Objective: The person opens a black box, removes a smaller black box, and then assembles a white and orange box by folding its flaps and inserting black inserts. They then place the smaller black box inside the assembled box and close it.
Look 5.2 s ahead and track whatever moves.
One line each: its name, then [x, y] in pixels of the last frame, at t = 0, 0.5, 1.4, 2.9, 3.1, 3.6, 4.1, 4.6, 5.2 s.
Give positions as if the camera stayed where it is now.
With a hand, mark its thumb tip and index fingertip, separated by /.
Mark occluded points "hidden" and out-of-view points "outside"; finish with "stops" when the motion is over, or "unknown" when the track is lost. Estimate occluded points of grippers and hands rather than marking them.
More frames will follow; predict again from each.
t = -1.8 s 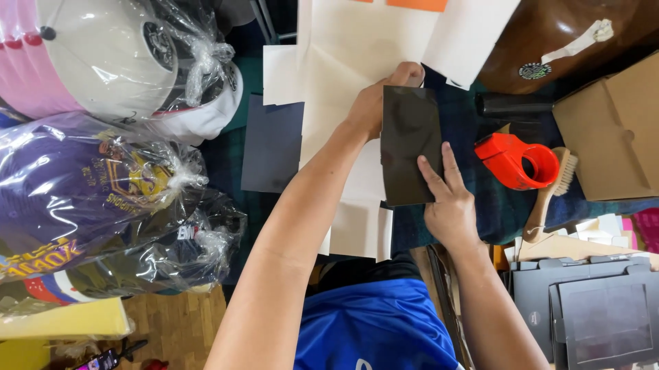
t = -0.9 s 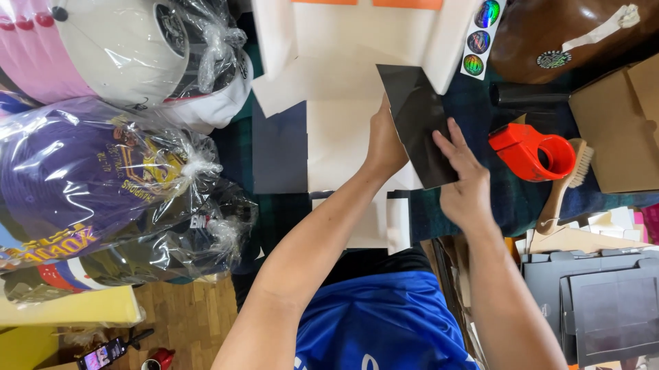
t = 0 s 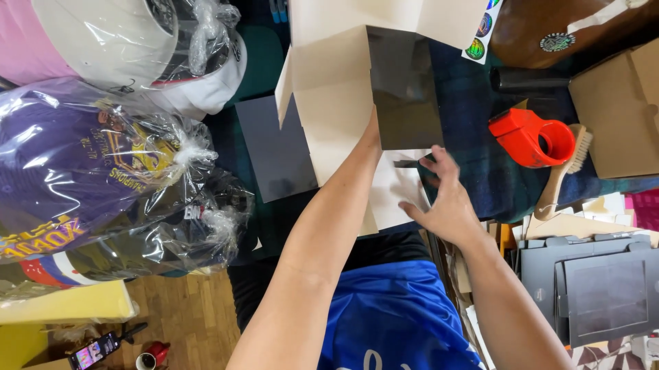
orange, black and white printed cardboard box: [350, 98] [351, 94] [345, 94] [348, 71] [351, 73] [353, 90] [362, 87] [368, 109] [362, 134]
left hand: [416, 91]/[401, 68] [426, 96]/[401, 67] [433, 129]/[429, 94] [390, 120]/[395, 107] [356, 117]/[364, 108] [307, 185]/[304, 138] [278, 40]/[231, 54] [322, 86]/[299, 70] [331, 136]/[304, 99]
right hand: [402, 205]/[438, 144] [436, 140]/[440, 125] [421, 144]/[433, 114] [410, 121]/[420, 80] [428, 119]/[431, 82] [428, 145]/[433, 120] [427, 143]/[434, 122] [428, 144]/[433, 129] [432, 156]/[433, 141]

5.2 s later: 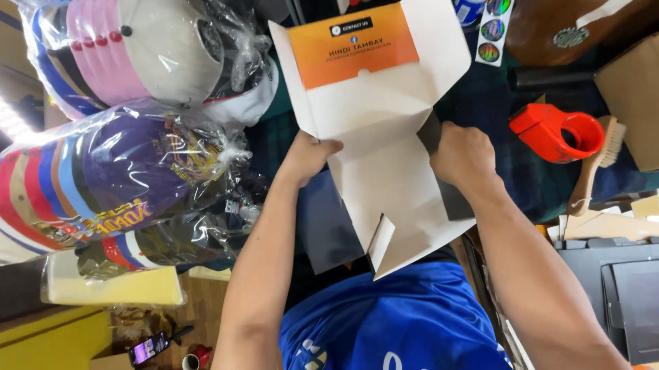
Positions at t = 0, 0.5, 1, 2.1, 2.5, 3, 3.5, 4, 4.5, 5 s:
orange, black and white printed cardboard box: [379, 139] [375, 128] [374, 129] [373, 128] [368, 129] [375, 141] [385, 142] [382, 140] [380, 142] [375, 141]
left hand: [350, 140]/[327, 111] [313, 128]/[281, 142] [482, 146]/[438, 154] [344, 237]/[345, 245] [342, 233]/[338, 240] [328, 229]/[312, 212] [336, 207]/[314, 177] [337, 211]/[335, 192] [341, 217]/[346, 199] [348, 221]/[334, 208]
right hand: [447, 155]/[449, 142] [441, 157]/[442, 134] [439, 134]/[432, 125] [375, 169]/[356, 130] [319, 162]/[322, 153] [332, 184]/[336, 176] [340, 178]/[338, 176] [344, 178]/[339, 175] [345, 177]/[340, 174] [349, 175]/[338, 171]

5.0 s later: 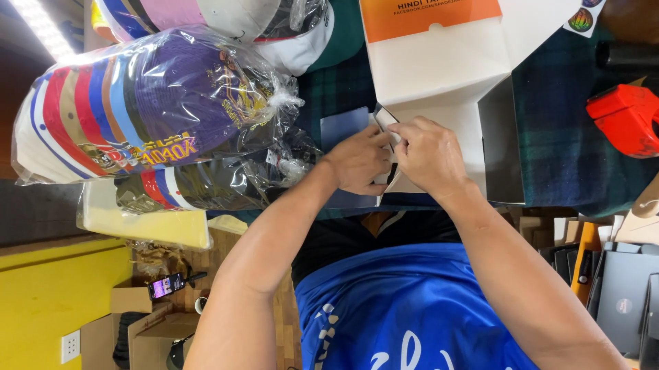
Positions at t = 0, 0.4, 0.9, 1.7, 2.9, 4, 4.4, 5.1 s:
orange, black and white printed cardboard box: [438, 103] [436, 104] [430, 104] [434, 101] [428, 103] stops
left hand: [390, 188]/[376, 172] [343, 178]/[330, 134] [331, 160]/[348, 137] [392, 214]/[373, 146] [369, 160]/[376, 127] [382, 176]/[361, 121] [383, 180]/[366, 127] [375, 157]/[352, 102]
right hand: [403, 138]/[392, 131] [398, 137]/[384, 124] [371, 140]/[368, 127] [396, 111]/[382, 114] [375, 152]/[372, 134] [369, 101]/[369, 139] [358, 84]/[364, 106] [460, 134]/[470, 98]

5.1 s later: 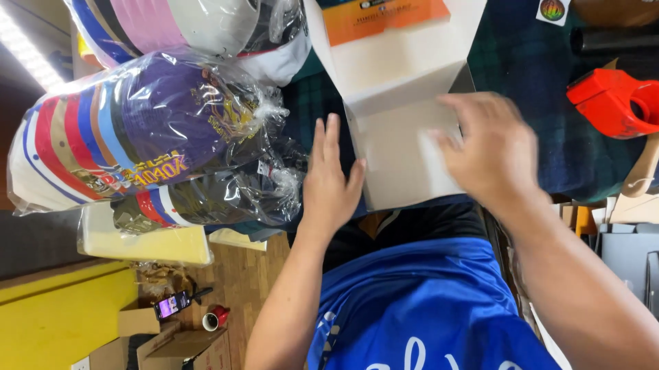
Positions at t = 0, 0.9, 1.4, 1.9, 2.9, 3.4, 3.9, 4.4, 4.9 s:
orange, black and white printed cardboard box: [404, 108] [406, 94] [405, 86] [397, 17] [391, 17] [393, 11] [397, 30] [396, 43] [390, 38]
left hand: [360, 162]/[332, 111] [384, 132]/[387, 95] [321, 79]/[310, 59] [346, 65]/[294, 40] [383, 145]/[342, 115] [324, 4]/outside [402, 29]/[354, 8] [335, 34]/[326, 17] [337, 16]/outside
right hand: [439, 134]/[444, 98] [487, 168]/[483, 143] [486, 179]/[486, 143] [450, 88]/[466, 67] [422, 147]/[458, 103] outside [465, 43]/[487, 9] [458, 50]/[474, 22] [455, 38]/[474, 8]

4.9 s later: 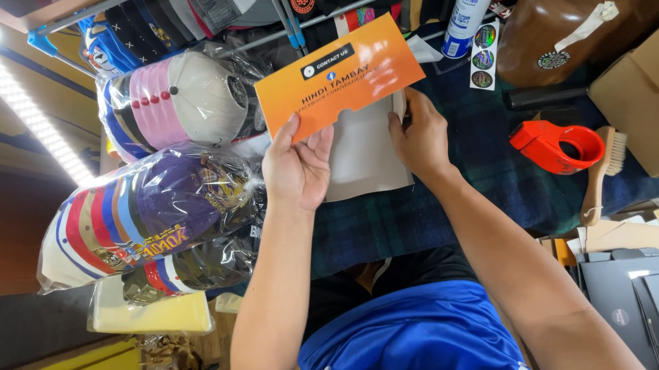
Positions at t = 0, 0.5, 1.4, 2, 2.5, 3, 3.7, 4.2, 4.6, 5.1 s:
orange, black and white printed cardboard box: [348, 118] [349, 134] [359, 168] [368, 181] [372, 180] [379, 178] [358, 185] stops
left hand: [293, 115]/[295, 103] [283, 156]/[278, 116] [310, 224]/[300, 199] [321, 234]/[333, 213] [333, 233]/[328, 215] [335, 236]/[323, 220] [328, 236]/[330, 218] stops
right hand: [397, 115]/[405, 93] [412, 134]/[414, 119] [446, 168]/[436, 139] [411, 217]/[401, 200] [441, 197]/[421, 195] [434, 202]/[414, 195] [423, 210]/[414, 192] [422, 212]/[415, 203] [425, 213]/[418, 199] [418, 211]/[420, 181]

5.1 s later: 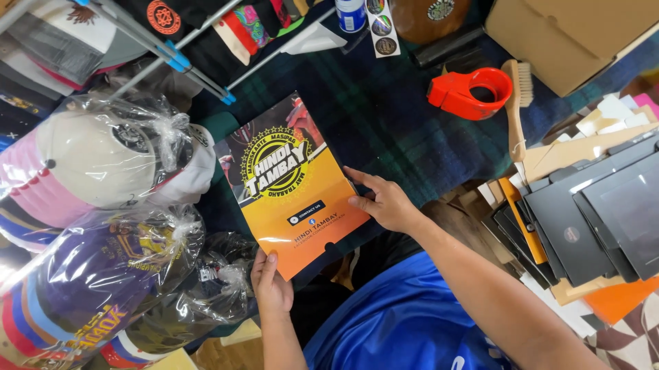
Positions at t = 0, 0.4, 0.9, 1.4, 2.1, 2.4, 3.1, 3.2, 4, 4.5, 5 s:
orange, black and white printed cardboard box: [292, 187] [291, 185] [296, 179] [317, 164] [299, 178] [290, 157] [287, 151] [290, 151] [263, 161] [282, 162] [293, 177]
left hand: [272, 252]/[272, 233] [256, 249]/[267, 250] [272, 235]/[278, 227] [281, 227]/[287, 222] [237, 255]/[227, 235] [238, 222]/[225, 219] [224, 223]/[223, 215] [222, 223]/[224, 216] [221, 240]/[181, 187] [251, 228]/[211, 201] [252, 243]/[224, 229]
right hand: [351, 198]/[347, 167] [350, 195]/[346, 167] [348, 189]/[347, 163] [366, 169]/[362, 156] [359, 186]/[355, 162] [329, 154]/[339, 93] [204, 203]/[225, 198] [204, 207]/[226, 199] [252, 94]/[243, 46] [327, 138]/[318, 105] [460, 143]/[454, 131]

